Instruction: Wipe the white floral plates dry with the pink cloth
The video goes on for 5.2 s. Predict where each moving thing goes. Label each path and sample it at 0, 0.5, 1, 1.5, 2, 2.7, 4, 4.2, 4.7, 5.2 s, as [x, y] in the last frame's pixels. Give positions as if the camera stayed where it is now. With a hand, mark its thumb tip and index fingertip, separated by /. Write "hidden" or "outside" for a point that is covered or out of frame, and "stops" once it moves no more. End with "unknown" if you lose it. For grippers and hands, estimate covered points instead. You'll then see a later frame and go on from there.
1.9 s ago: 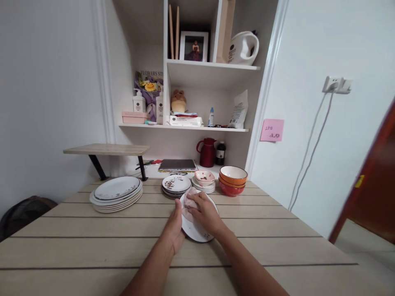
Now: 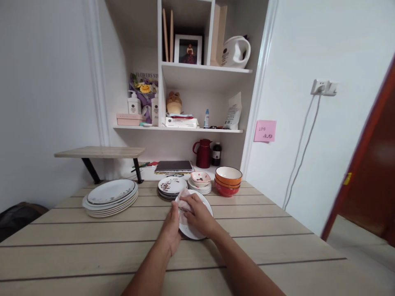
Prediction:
pink cloth: [184, 203] [190, 232] [204, 218] [187, 203] [188, 217] [191, 217] [190, 202] [200, 210] [184, 214] [197, 216]
left hand: [177, 201]/[186, 198] [175, 200]/[190, 201] [178, 202]/[181, 201] [184, 203]/[188, 199] [180, 202]/[186, 202] [181, 203]/[185, 201] [178, 201]/[191, 202] [176, 201]/[186, 202] [183, 204]/[186, 199] [184, 207]/[183, 201]
right hand: [188, 215]/[179, 199] [202, 236]/[184, 232] [211, 219]/[202, 210] [192, 210]/[184, 204] [191, 207]/[194, 200] [197, 215]/[188, 205] [196, 207]/[189, 202] [205, 214]/[200, 209] [190, 219]/[183, 213] [204, 224]/[198, 217]

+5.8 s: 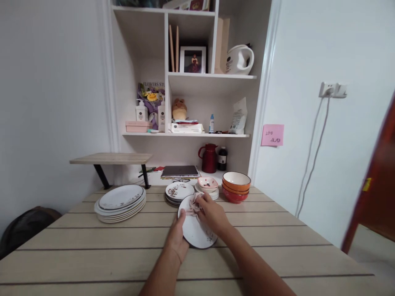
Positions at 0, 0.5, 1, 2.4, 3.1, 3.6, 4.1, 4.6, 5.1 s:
pink cloth: [196, 204] [187, 231] [207, 212] [201, 211] [194, 235] [206, 218] [194, 207] [195, 234] [205, 213]
left hand: [185, 208]/[191, 207] [186, 208]/[195, 208] [186, 207]/[196, 207] [189, 208]/[197, 207] [183, 207]/[198, 209] [186, 207]/[194, 206] [191, 208]/[196, 205] [184, 207]/[197, 209] [193, 212]/[193, 208]
right hand: [200, 213]/[196, 206] [197, 236]/[189, 229] [211, 215]/[207, 207] [206, 212]/[204, 206] [202, 243]/[190, 232] [213, 216]/[209, 213] [199, 214]/[194, 206] [203, 238]/[191, 231] [213, 212]/[208, 208]

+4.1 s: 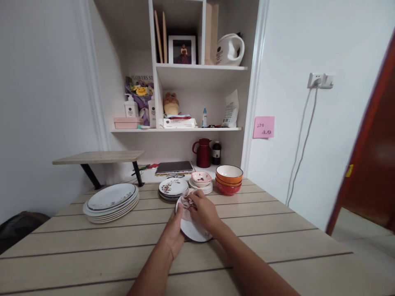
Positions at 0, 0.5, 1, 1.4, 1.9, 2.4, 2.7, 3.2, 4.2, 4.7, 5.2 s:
pink cloth: [188, 201] [188, 227] [199, 207] [187, 200] [185, 216] [199, 207] [200, 199] [185, 215] [186, 203] [203, 232] [193, 200]
left hand: [183, 203]/[190, 199] [177, 202]/[191, 203] [187, 206]/[187, 202] [188, 205]/[191, 200] [174, 202]/[187, 200] unknown
right hand: [193, 208]/[187, 201] [196, 231]/[184, 225] [207, 205]/[202, 201] [192, 205]/[190, 198] [189, 230]/[183, 219] [205, 213]/[202, 208] [203, 204]/[200, 199] [191, 228]/[184, 219] [188, 221]/[183, 204] [208, 235]/[201, 228] [194, 203]/[194, 200]

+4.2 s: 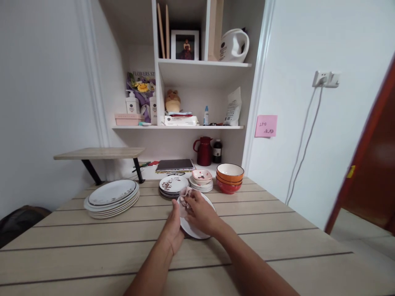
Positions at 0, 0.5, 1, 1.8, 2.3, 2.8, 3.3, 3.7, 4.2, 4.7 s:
pink cloth: [186, 201] [202, 229] [193, 197] [203, 214] [191, 197] [190, 222] [200, 199] [185, 201] [195, 195] [204, 201]
left hand: [177, 199]/[190, 197] [176, 199]/[192, 199] [185, 200]/[192, 198] [178, 199]/[193, 200] [183, 200]/[190, 198] [177, 199]/[191, 199] [187, 204]/[184, 196] [191, 208]/[184, 196] [196, 220]/[190, 198] [189, 217]/[184, 200]
right hand: [188, 218]/[183, 201] [208, 232]/[201, 225] [194, 200]/[195, 198] [203, 223]/[202, 216] [193, 206]/[190, 196] [200, 232]/[187, 224] [202, 202]/[197, 195] [191, 211]/[183, 204] [200, 203]/[195, 197] [208, 207]/[202, 200]

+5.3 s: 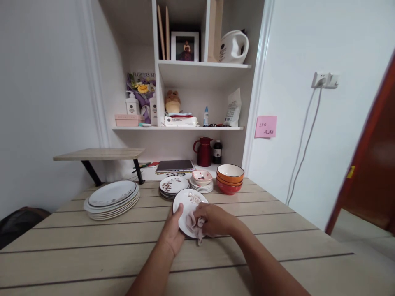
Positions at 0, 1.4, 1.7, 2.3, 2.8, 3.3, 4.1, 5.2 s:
small white floral plate: [191, 213] [200, 220] [195, 220] [201, 224] [196, 222] [198, 220] [196, 217] [202, 222]
pink cloth: [196, 224] [199, 199] [195, 221] [200, 203] [187, 204] [202, 208] [202, 207] [191, 209]
left hand: [186, 203]/[189, 199] [186, 203]/[191, 198] [182, 203]/[188, 200] [188, 206]/[192, 200] [184, 202]/[192, 201] [186, 203]/[190, 201] [187, 203]/[191, 201] [187, 201]/[197, 200]
right hand: [205, 231]/[196, 228] [204, 206]/[199, 199] [200, 226]/[193, 222] [202, 209]/[200, 202] [192, 213]/[186, 203] [207, 215]/[201, 207] [209, 209]/[200, 207] [191, 210]/[191, 208]

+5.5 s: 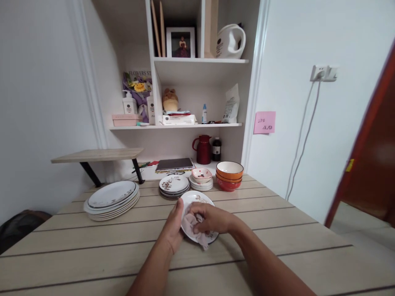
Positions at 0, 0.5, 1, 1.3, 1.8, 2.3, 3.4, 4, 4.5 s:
pink cloth: [195, 228] [204, 204] [183, 208] [197, 228] [203, 205] [192, 203] [203, 201] [185, 203] [192, 229]
left hand: [184, 198]/[194, 197] [186, 201]/[185, 196] [179, 199]/[191, 198] [175, 197]/[189, 197] [187, 200]/[188, 197] [187, 201]/[195, 199] [190, 202]/[193, 200] [172, 198]/[191, 199] [176, 197]/[192, 198]
right hand: [197, 233]/[194, 224] [206, 204]/[204, 200] [186, 211]/[183, 206] [202, 235]/[196, 229] [207, 203]/[205, 199] [195, 205]/[193, 203] [209, 199]/[205, 194] [197, 228]/[180, 211] [198, 234]/[184, 224]

